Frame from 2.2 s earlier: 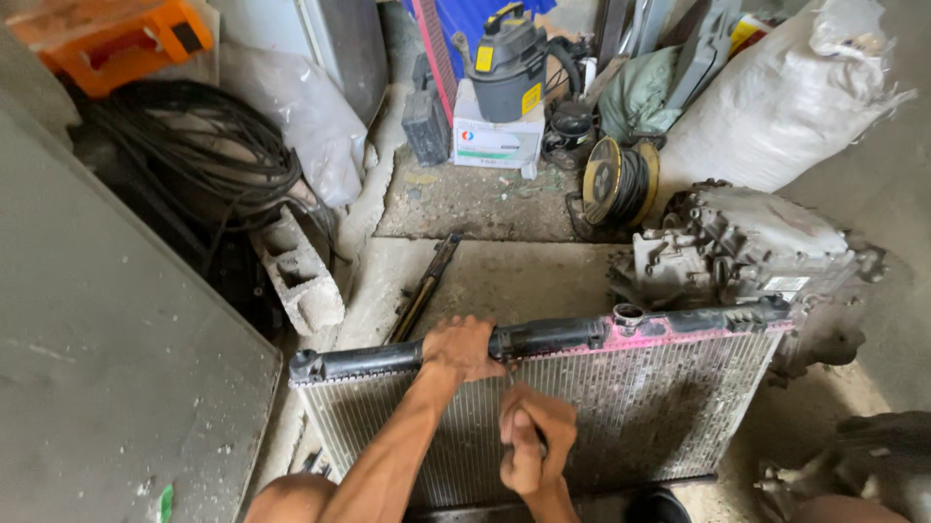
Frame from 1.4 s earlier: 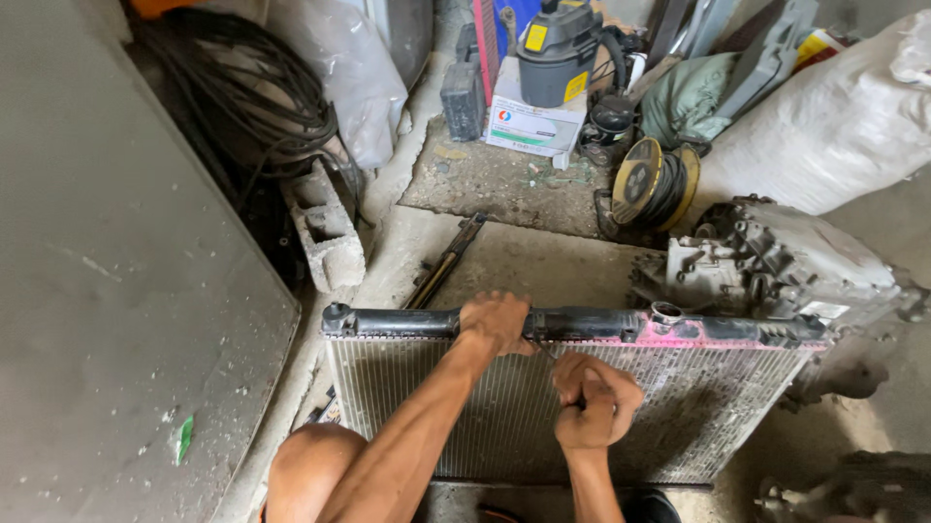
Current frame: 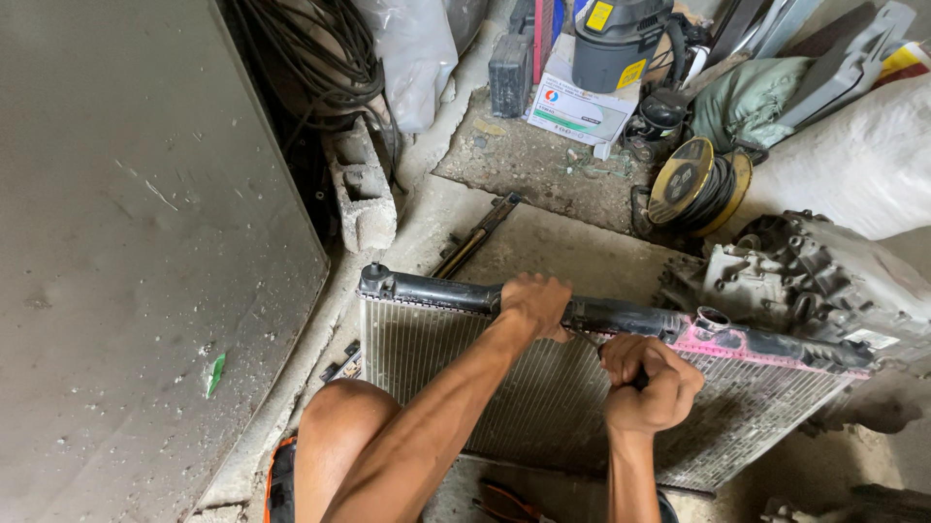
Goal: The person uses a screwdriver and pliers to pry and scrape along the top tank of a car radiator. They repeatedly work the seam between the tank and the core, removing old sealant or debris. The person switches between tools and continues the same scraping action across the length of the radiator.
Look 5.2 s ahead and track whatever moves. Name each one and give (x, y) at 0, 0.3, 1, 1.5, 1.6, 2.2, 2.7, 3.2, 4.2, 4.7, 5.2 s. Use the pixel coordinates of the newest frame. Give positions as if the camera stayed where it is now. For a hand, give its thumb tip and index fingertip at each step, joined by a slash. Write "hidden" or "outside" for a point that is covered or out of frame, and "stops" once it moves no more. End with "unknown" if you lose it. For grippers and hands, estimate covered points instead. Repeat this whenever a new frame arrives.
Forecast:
car radiator with black top tank: (585, 382) (588, 382) (593, 382) (592, 380) (591, 380) (592, 381) (594, 380) (592, 377) (539, 372) stops
dark-handled screwdriver: (618, 362) (622, 358) (630, 356) (632, 353) (631, 354) (635, 350) (638, 347) (624, 376) (742, 333) (705, 410) (636, 396)
left hand: (563, 344)/(555, 301) (565, 346)/(554, 303) (568, 343)/(560, 303) (569, 343)/(561, 302) (569, 342)/(560, 302) (568, 341)/(562, 304) (569, 340)/(563, 301) (568, 335)/(561, 292) (542, 324)/(527, 274) (527, 328)/(514, 270) (528, 329)/(511, 279)
right hand: (655, 359)/(630, 378) (657, 354)/(633, 377) (665, 350)/(642, 370) (668, 347)/(645, 367) (669, 347)/(646, 368) (671, 341)/(651, 364) (674, 336)/(652, 357) (666, 381)/(630, 387) (760, 262)/(728, 302) (599, 387)/(618, 389) (568, 411)/(573, 399)

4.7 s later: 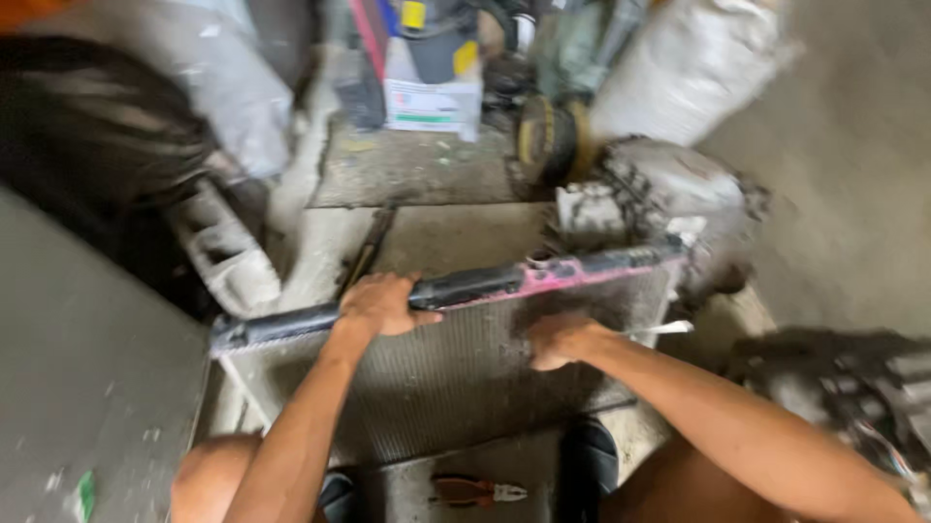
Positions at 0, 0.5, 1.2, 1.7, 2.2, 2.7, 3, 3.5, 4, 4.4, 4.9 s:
car radiator with black top tank: (465, 363) (463, 361) (454, 366) (453, 367) (451, 364) (452, 370) (452, 368) (452, 369) (461, 366) (470, 357) (489, 356)
dark-handled screwdriver: (618, 334) (562, 344) (544, 336) (574, 345) (573, 345) (555, 344) (556, 343) (559, 345) (563, 347) (568, 362) (506, 457)
left hand: (442, 322)/(416, 272) (442, 322)/(415, 281) (435, 327)/(408, 285) (434, 328)/(406, 283) (432, 328)/(405, 282) (431, 331)/(400, 284) (430, 331)/(399, 284) (430, 330)/(400, 284) (435, 330)/(407, 290) (449, 323)/(420, 282) (472, 319)/(451, 304)
right hand: (526, 350)/(544, 344) (509, 381)/(512, 369) (486, 379)/(492, 371) (507, 386)/(519, 374) (506, 384)/(515, 373) (491, 384)/(487, 363) (491, 382)/(490, 366) (492, 382)/(500, 369) (496, 382)/(506, 369) (526, 401)/(521, 396) (479, 502)/(467, 459)

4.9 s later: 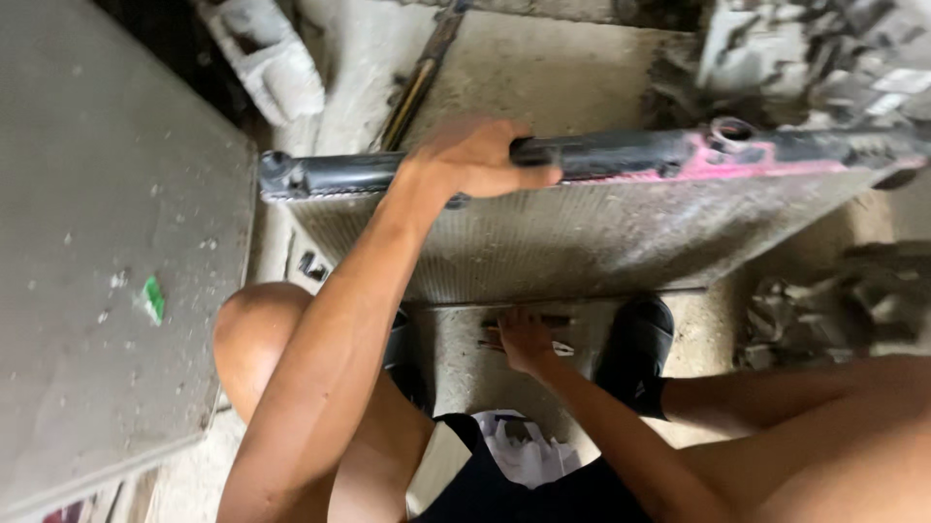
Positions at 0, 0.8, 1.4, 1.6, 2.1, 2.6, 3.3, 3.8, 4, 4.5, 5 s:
car radiator with black top tank: (560, 221) (573, 229) (577, 221) stops
orange and black pliers: (529, 343) (472, 312) (630, 113) (608, 112) (593, 122) (594, 130) (591, 130) (593, 131) (597, 126) (607, 126) (577, 138)
left hand: (552, 176)/(523, 154) (525, 136)/(503, 135) (546, 115)/(523, 135) (541, 117)/(520, 134) (551, 131)/(530, 129) (550, 135)/(528, 132) (549, 133)/(527, 127) (542, 140)/(522, 130) (534, 138)/(516, 131) stops
right hand: (507, 349)/(500, 311) (456, 316)/(463, 296) (647, 98)/(685, 18) (627, 87)/(642, 32) (625, 104)/(628, 43) (612, 114)/(636, 49) (612, 111)/(636, 57) (613, 97)/(620, 62) (610, 107)/(627, 59) (628, 102)/(686, 42) (595, 112)/(588, 77)

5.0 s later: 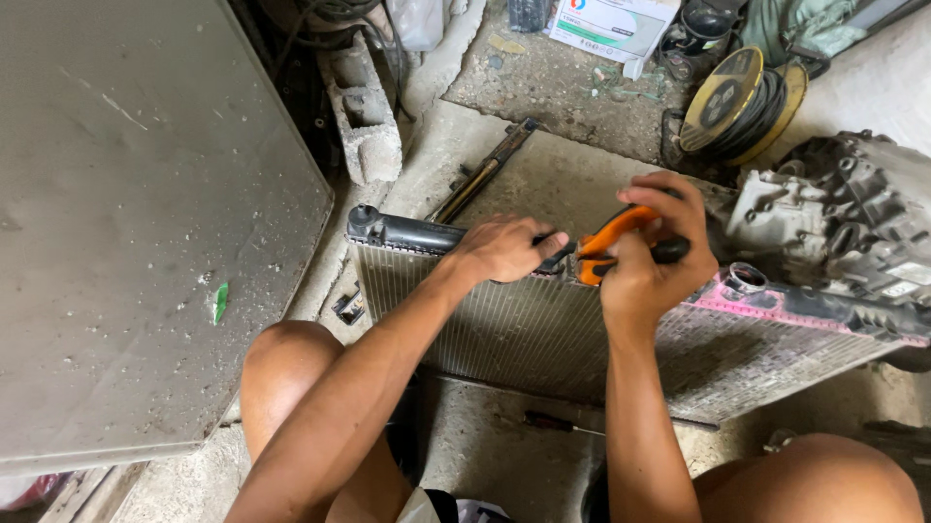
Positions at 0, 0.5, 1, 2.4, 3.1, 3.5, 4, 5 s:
orange and black pliers: (611, 250) (592, 257) (538, 287) (633, 257) (583, 308) (630, 288) (632, 281) (607, 287)
left hand: (567, 238)/(553, 231) (567, 229)/(554, 229) (568, 216)/(545, 236) (564, 224)/(552, 225) (565, 224)/(553, 223) (567, 242)/(560, 225) (564, 248)/(555, 226) (561, 256)/(555, 230)
right hand: (630, 231)/(628, 202) (591, 264)/(604, 194) (521, 308)/(518, 259) (660, 251)/(653, 209) (581, 321)/(601, 282) (661, 309)/(725, 250) (663, 295)/(705, 239) (607, 314)/(628, 245)

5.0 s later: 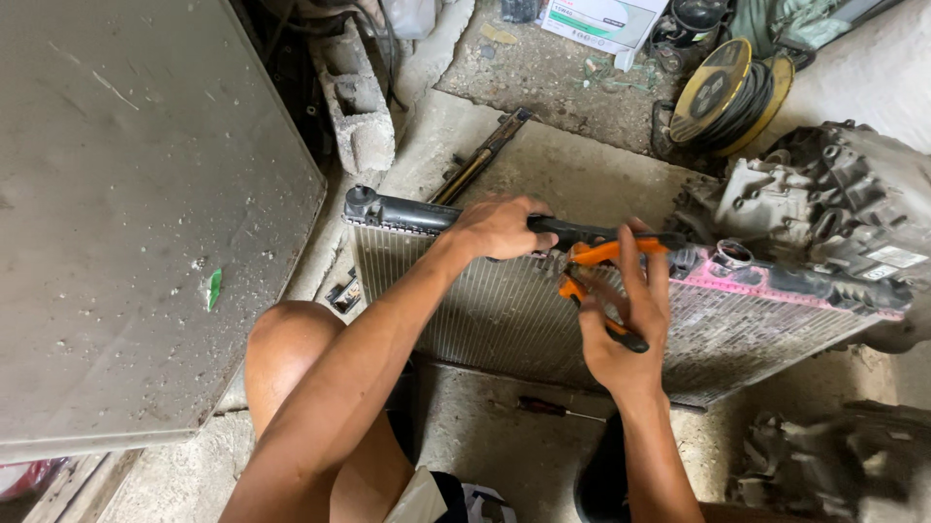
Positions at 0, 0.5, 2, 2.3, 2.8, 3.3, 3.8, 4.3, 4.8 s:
orange and black pliers: (599, 273) (590, 257) (603, 216) (610, 250) (626, 256) (611, 253) (577, 254) (533, 276) (550, 240)
left hand: (553, 245)/(548, 220) (559, 225)/(556, 215) (566, 225)/(565, 219) (563, 230)/(554, 218) (547, 231)/(538, 225) (537, 228)/(523, 218) (535, 207)/(521, 214) (533, 202)/(505, 235) (536, 206)/(513, 244)
right hand: (598, 300)/(620, 232) (589, 277)/(649, 195) (606, 202)/(606, 176) (624, 254)/(648, 198) (655, 255)/(692, 205) (642, 267)/(680, 204) (587, 274)/(635, 213) (532, 282)/(552, 243) (547, 229)/(551, 207)

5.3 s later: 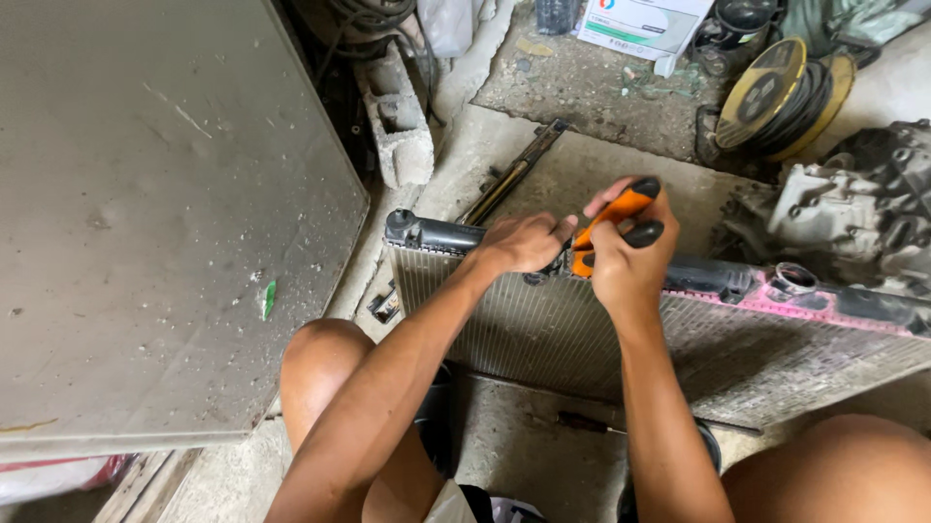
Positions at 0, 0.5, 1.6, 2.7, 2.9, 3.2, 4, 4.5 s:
orange and black pliers: (604, 235) (629, 260) (652, 275) (586, 275) (587, 252) (593, 224) (636, 257) (668, 269)
left hand: (575, 219)/(548, 251) (571, 219)/(538, 258) (578, 224)/(553, 259) (578, 224)/(557, 256) (571, 229)/(565, 230) (555, 232)/(546, 239) (560, 217)/(534, 248) (555, 219)/(526, 254)
right hand: (608, 226)/(613, 201) (654, 271)/(704, 197) (665, 296)/(733, 222) (585, 281)/(601, 228) (580, 255)/(601, 205) (582, 226)/(590, 186) (653, 259)/(681, 203) (698, 284)/(738, 213)

